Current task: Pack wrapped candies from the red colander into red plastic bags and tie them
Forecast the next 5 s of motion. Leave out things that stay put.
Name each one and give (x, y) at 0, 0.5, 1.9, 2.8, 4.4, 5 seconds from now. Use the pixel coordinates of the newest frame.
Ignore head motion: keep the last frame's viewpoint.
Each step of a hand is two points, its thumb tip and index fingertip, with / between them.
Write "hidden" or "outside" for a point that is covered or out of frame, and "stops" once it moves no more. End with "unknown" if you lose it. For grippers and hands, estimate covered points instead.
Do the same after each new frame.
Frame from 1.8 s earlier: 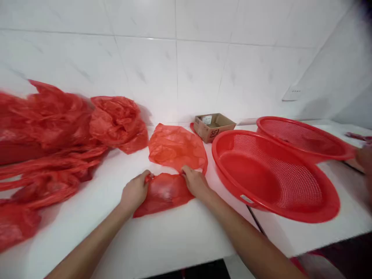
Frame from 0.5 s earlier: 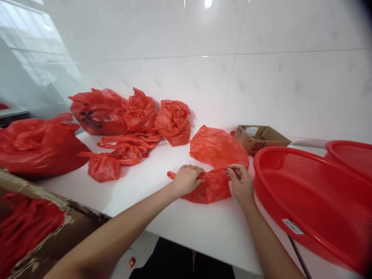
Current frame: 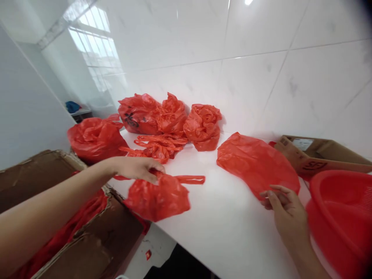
small red plastic bag of candies: (157, 198) (134, 170) (151, 157) (157, 156) (169, 158) (154, 156)
small red plastic bag of candies: (142, 161) (142, 161) (142, 161) (142, 161) (142, 161) (152, 161)
left hand: (154, 186)/(158, 181) (129, 160)/(134, 159) (151, 148)/(158, 147) (157, 146)/(164, 146) (169, 153)/(175, 147) (151, 154)/(163, 147)
right hand: (268, 191)/(271, 189) (258, 191)/(262, 190) (253, 192)/(254, 192) (252, 192)/(252, 193) (248, 194)/(248, 194) (249, 196)/(249, 195)

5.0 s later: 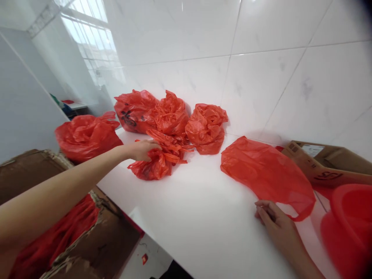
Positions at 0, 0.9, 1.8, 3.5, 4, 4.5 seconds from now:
small red plastic bag of candies: (169, 150) (169, 150) (169, 150) (169, 150) (169, 150) (151, 161)
small red plastic bag of candies: (151, 166) (181, 213) (215, 219) hidden (19, 252) hidden
left hand: (150, 158)/(163, 149) (188, 183)/(184, 180) (177, 204)/(168, 213) unknown
right hand: (258, 209)/(256, 206) (216, 195)/(229, 171) (237, 185)/(236, 185) (120, 200)/(124, 194) (112, 209)/(112, 193) (107, 218)/(108, 198)

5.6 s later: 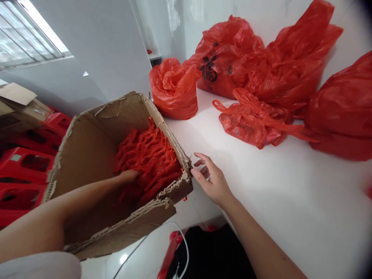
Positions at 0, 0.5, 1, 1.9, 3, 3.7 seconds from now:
small red plastic bag of candies: (133, 190) (137, 188) (146, 185) hidden hidden hidden
small red plastic bag of candies: (244, 126) (244, 126) (244, 126) (214, 116) hidden hidden
right hand: (194, 171)/(195, 155) (180, 195)/(179, 169) (179, 192)/(177, 177) (181, 191)/(178, 175) (183, 187)/(176, 176) (183, 191)/(177, 174)

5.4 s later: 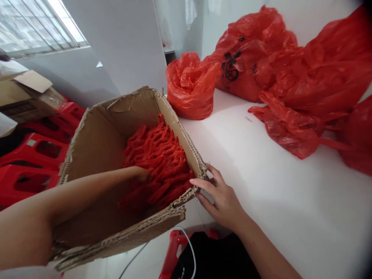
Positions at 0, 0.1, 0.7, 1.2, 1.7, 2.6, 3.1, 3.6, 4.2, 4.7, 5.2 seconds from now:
small red plastic bag of candies: (292, 133) (292, 133) (313, 133) (228, 130) (132, 198) (142, 210) hidden hidden hidden hidden hidden
small red plastic bag of candies: hidden hidden hidden (290, 121) (290, 121) (290, 121) (290, 121) (290, 121) (299, 121) (210, 107) (162, 174)

